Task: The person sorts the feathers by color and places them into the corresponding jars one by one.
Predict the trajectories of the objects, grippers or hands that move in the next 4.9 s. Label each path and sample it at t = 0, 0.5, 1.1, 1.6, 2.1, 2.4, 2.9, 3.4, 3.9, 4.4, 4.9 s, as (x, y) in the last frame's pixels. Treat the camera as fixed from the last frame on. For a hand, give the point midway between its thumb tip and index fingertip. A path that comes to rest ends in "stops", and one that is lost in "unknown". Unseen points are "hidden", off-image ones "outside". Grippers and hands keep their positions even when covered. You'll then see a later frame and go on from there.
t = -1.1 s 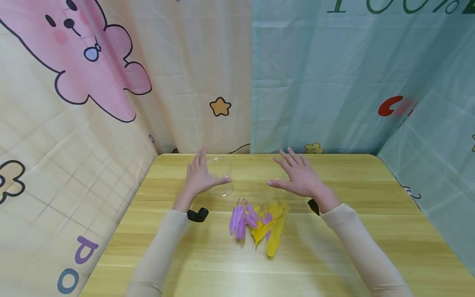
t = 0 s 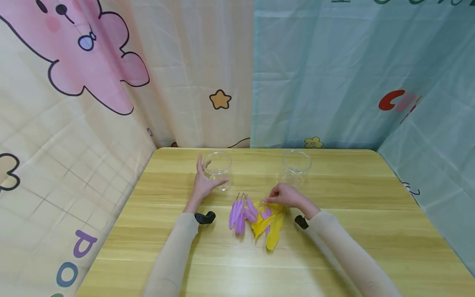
purple feather: (269, 212) (270, 214) (271, 207) (258, 175) (236, 153) (227, 153) (223, 178) stops
right hand: (267, 204) (268, 205) (267, 191) (261, 162) (244, 139) (234, 140) (233, 156) (250, 180) (261, 206) (261, 214) (262, 203)

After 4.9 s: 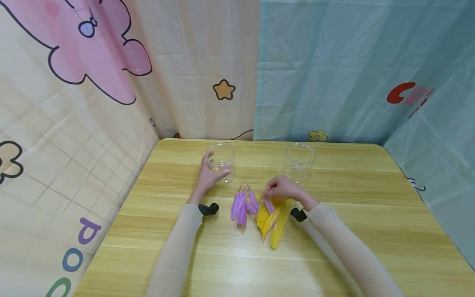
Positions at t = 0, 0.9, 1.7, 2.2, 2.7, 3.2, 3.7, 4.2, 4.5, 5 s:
purple feather: (269, 206) (243, 164) (226, 153) (225, 171) stops
right hand: (264, 198) (245, 150) (229, 141) (244, 147) (252, 165) (267, 196) (270, 208) (269, 209) stops

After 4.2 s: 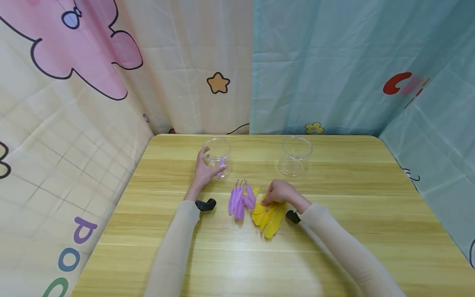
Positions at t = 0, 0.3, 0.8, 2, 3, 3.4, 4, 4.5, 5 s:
purple feather: hidden hidden (270, 206) (256, 174) (221, 166) (221, 166) hidden hidden hidden
right hand: (266, 204) (265, 205) (265, 206) (256, 157) (230, 136) (239, 157) (247, 182) (246, 186) (245, 187)

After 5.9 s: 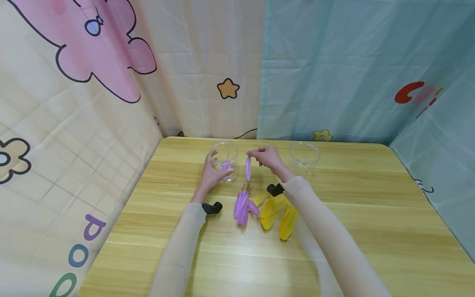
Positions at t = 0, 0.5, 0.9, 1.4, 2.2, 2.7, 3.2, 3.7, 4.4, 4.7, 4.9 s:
purple feather: (248, 168) (235, 148) (232, 151) (227, 168) (227, 168) hidden hidden hidden hidden hidden hidden
purple feather: (243, 205) (243, 205) (243, 205) (243, 205) (243, 205) (243, 205) (244, 204) (257, 203) (253, 181) (248, 169) (246, 149)
purple feather: hidden hidden hidden hidden (240, 206) (240, 206) (242, 207) (252, 206) (250, 202) stops
purple feather: hidden hidden hidden hidden hidden hidden (248, 216) (261, 213) (257, 212) stops
purple feather: (253, 208) (253, 208) (253, 208) (253, 208) (253, 208) (253, 208) (253, 208) (263, 217) stops
purple feather: hidden hidden hidden hidden (243, 216) (243, 216) (243, 216) (253, 217) stops
right hand: (248, 156) (242, 134) (238, 139) (246, 154) (248, 187) (245, 191) (247, 192) (247, 193) (246, 172) (245, 156) (242, 143)

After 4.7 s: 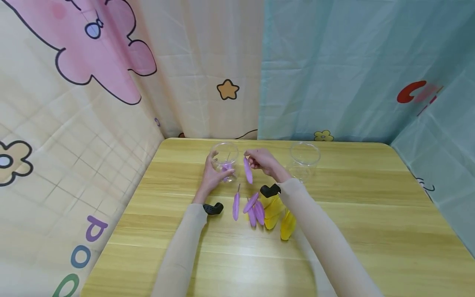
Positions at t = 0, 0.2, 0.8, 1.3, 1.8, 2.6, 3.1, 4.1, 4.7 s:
purple feather: (248, 170) (245, 149) (232, 151) (229, 170) (229, 170) hidden hidden hidden hidden
purple feather: (251, 203) (251, 203) (251, 203) (251, 203) (251, 203) (250, 201) (249, 192) (228, 152) (228, 166)
right hand: (245, 157) (241, 143) (234, 139) (244, 151) (257, 174) (261, 194) (262, 193) (237, 156) (246, 160)

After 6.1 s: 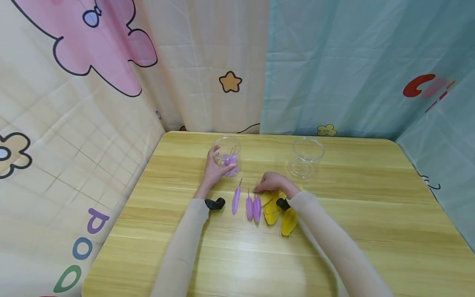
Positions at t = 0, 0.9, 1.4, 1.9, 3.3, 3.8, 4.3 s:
purple feather: (257, 208) (256, 186) (240, 146) (236, 142) (234, 151) stops
right hand: (258, 192) (258, 170) (252, 132) (246, 130) (255, 192) (253, 196) (251, 198)

